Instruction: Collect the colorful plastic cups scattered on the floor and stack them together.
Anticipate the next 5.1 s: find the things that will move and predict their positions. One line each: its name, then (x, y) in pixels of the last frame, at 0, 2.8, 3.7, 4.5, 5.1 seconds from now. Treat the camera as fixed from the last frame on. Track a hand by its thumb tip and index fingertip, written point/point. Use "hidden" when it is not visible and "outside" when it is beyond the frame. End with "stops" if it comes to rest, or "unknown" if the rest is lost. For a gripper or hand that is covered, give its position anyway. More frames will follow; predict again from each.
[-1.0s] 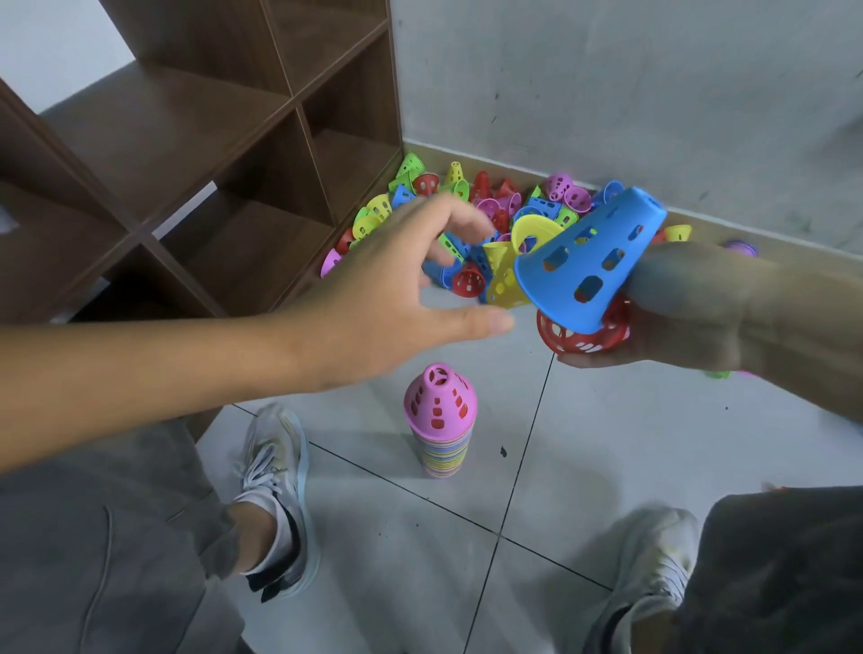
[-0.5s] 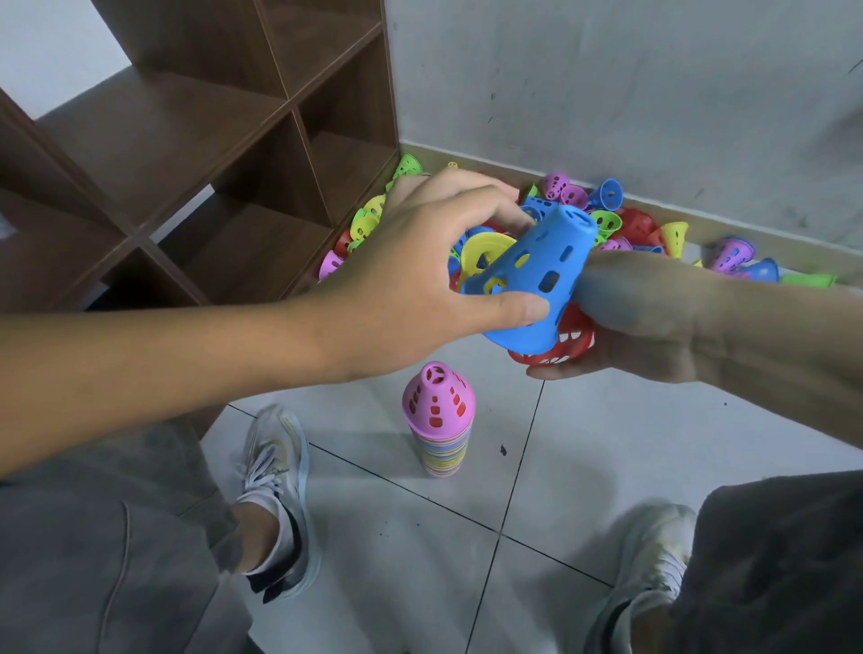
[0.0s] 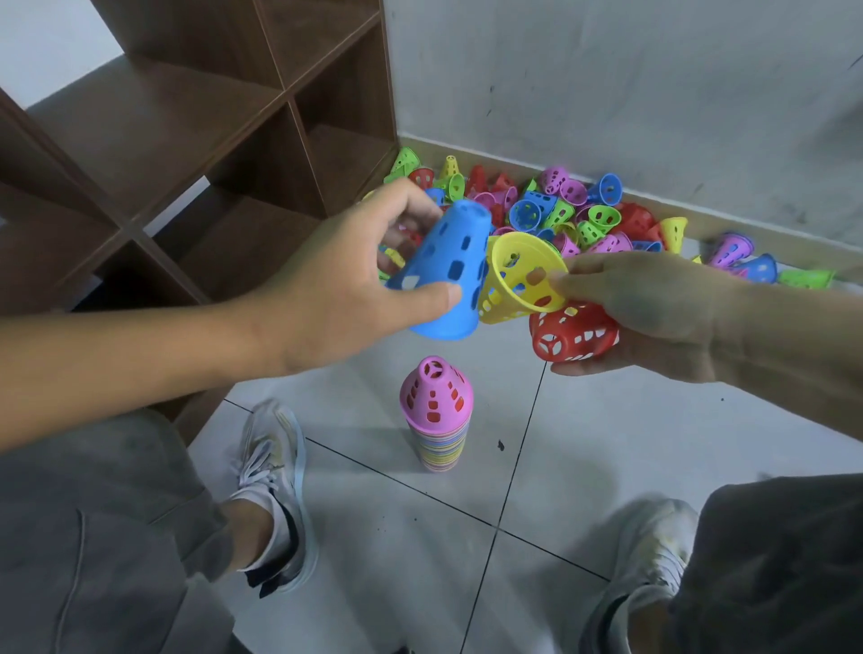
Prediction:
yellow plastic cup: (516, 278) (435, 392) hidden hidden hidden
red plastic cup: (573, 333) (448, 306) (436, 389) stops
pink plastic cup: hidden hidden hidden (665, 281) (644, 287)
yellow plastic cup: hidden hidden hidden (689, 294) (653, 294)
pink plastic cup: hidden hidden hidden (661, 304) (624, 315)
yellow plastic cup: hidden hidden hidden (648, 284) (614, 297)
left hand: (461, 291)/(447, 238) (447, 311)/(462, 269) (547, 333)/(543, 301) (630, 288)/(622, 280) (624, 330)/(631, 275)
right hand: (536, 288)/(523, 289) (497, 280)/(485, 293) (583, 289)/(565, 298) (709, 286)/(704, 280) (631, 311)/(632, 270)

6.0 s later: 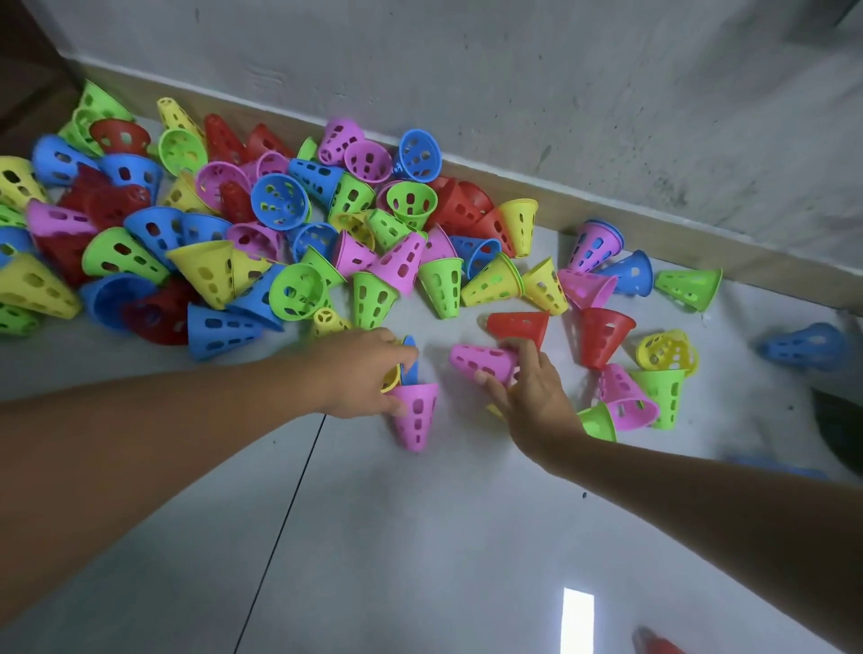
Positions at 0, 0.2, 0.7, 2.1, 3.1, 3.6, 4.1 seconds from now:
pink plastic cup: (484, 363) (478, 394) (469, 421) hidden hidden hidden hidden
yellow plastic cup: (496, 409) (491, 450) (505, 490) hidden hidden hidden hidden
yellow plastic cup: (391, 379) (371, 398) (385, 397) hidden hidden hidden hidden
nested yellow and blue cups: (409, 360) (388, 381) (407, 378) hidden hidden hidden hidden
left hand: (408, 412)/(395, 373) (396, 428)/(378, 389) (411, 407)/(391, 401) unknown
right hand: (480, 369)/(498, 347) (471, 399)/(491, 379) (468, 413)/(484, 415) unknown

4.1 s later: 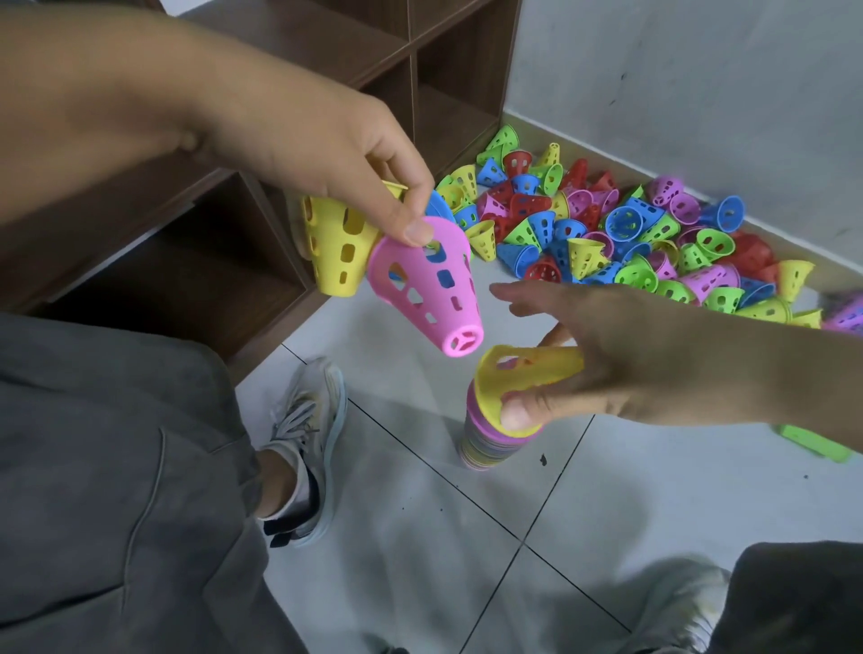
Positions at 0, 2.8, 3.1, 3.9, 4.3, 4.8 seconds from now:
tall stack of colorful cups: (489, 429) (489, 429) (489, 429) (489, 429) (489, 429) (513, 431)
pink plastic cup: (427, 285) (528, 404) (528, 404) hidden hidden hidden
yellow plastic cup: (343, 243) (589, 277) (561, 331) (514, 412) hidden hidden
nested yellow and blue cups: (434, 208) (677, 331) (671, 333) (561, 341) (527, 404) (536, 417)
left hand: (451, 245)/(425, 251) (598, 316)/(589, 269) (562, 386)/(566, 319) (477, 352)/(514, 290) (504, 401)/(522, 331) (543, 473)/(537, 389)
right hand: (499, 432)/(475, 278) (632, 357)/(633, 285) (629, 363)/(632, 303) (674, 110)/(668, 26) (540, 426)/(533, 309) (573, 478)/(565, 414)

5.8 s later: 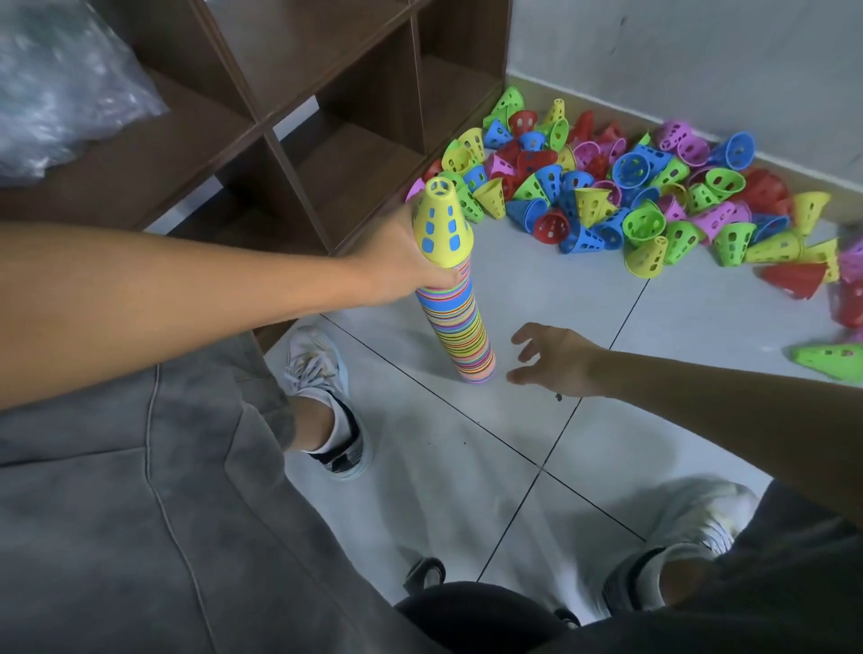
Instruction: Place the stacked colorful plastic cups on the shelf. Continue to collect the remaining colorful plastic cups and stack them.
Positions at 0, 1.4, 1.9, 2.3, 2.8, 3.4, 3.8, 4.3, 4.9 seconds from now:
tall stack of colorful cups: (452, 290) (313, 206) (296, 191) (310, 205) stops
nested yellow and blue cups: (442, 224) (282, 146) (262, 128) (268, 128) hidden hidden hidden hidden hidden
left hand: (461, 278)/(453, 229) (313, 189)/(296, 171) (307, 179)/(263, 233) (399, 225)/(359, 239) (558, 181)/(521, 185) (659, 166)/(626, 167) (643, 157)/(625, 159) (594, 213)/(611, 191) (587, 183)/(587, 186)
right hand: (506, 376)/(512, 343) (332, 292)/(352, 275) (343, 302)/(361, 279) (452, 283)/(471, 263) (698, 270)/(716, 239) (839, 201)/(857, 170) (745, 196)/(753, 178) (682, 213)/(695, 196) (652, 258)/(670, 229)

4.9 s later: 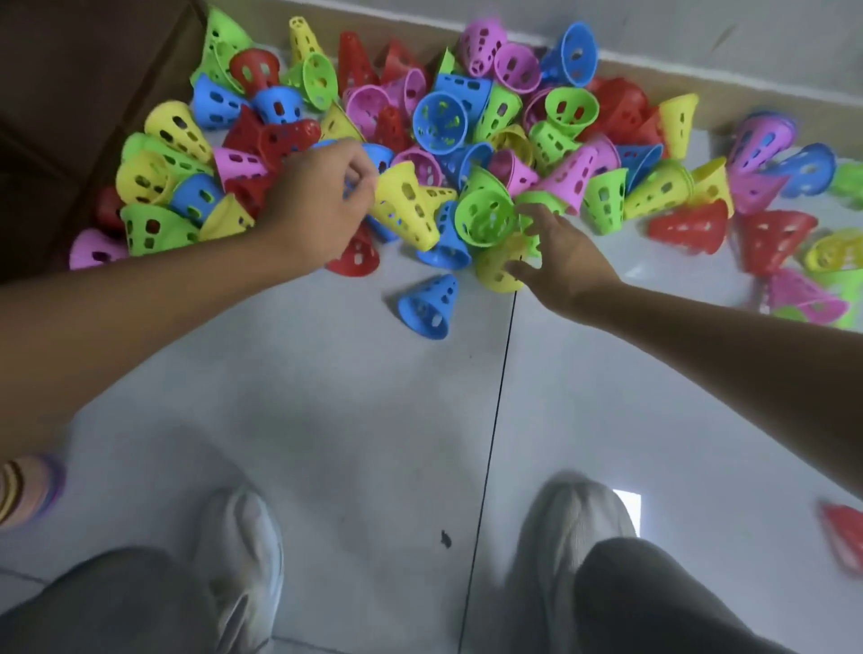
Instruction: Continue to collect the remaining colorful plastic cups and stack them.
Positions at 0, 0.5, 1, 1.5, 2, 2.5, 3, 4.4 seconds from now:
yellow plastic cup: (405, 205) (417, 411) (404, 414) (406, 422) (406, 422) (406, 422) hidden hidden
blue plastic cup: (430, 307) (430, 307) (430, 307) (469, 327) (453, 318) (400, 356) (397, 405) hidden
yellow plastic cup: (502, 264) (509, 286) (515, 299) (509, 327) (493, 331) (488, 337) (473, 340) (391, 404)
green plastic cup: (484, 212) (484, 212) (484, 212) (484, 212) (484, 212) (484, 212) (484, 212) (484, 253)
left hand: (363, 181)/(366, 185) (392, 378)/(390, 386) (381, 362)/(384, 365) (471, 338)/(482, 317) (468, 322)/(460, 329) (409, 406)/(410, 328) (383, 419)/(389, 359) (347, 269)/(354, 212)
right hand: (509, 268)/(522, 212) (506, 308)/(504, 265) (529, 299)/(522, 275) (514, 333)/(513, 303) (505, 331)/(508, 306) (512, 337)/(523, 317) (498, 342)/(511, 316) (462, 277)/(463, 221)

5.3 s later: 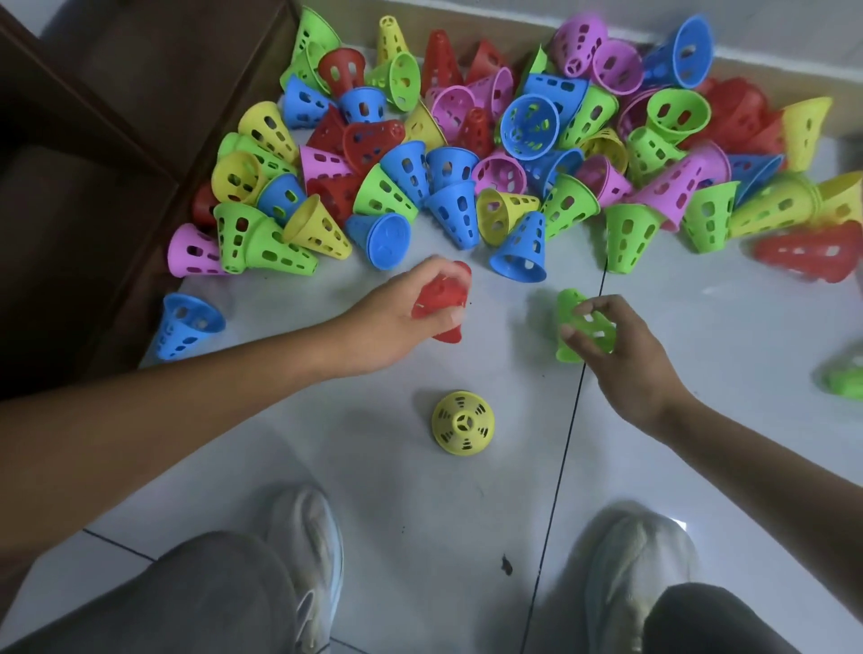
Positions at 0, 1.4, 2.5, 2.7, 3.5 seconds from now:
red plastic cup: (442, 301) (456, 459) hidden hidden hidden
green plastic cup: (584, 328) (456, 408) (495, 369) stops
blue plastic cup: (520, 249) (520, 249) (520, 249) (520, 249) (518, 288)
green plastic cup: (628, 236) (628, 236) (625, 228) (618, 230) (593, 272)
pink plastic cup: (670, 190) (670, 190) (670, 190) (670, 190) (645, 209)
left hand: (460, 315)/(468, 290) (384, 368)/(388, 354) (455, 264)/(461, 249) (498, 250)/(503, 234) (535, 285)/(513, 280)
right hand: (563, 329)/(576, 316) (441, 435)/(449, 382) (580, 253)/(594, 227) (601, 234)/(619, 195) (608, 271)/(606, 251)

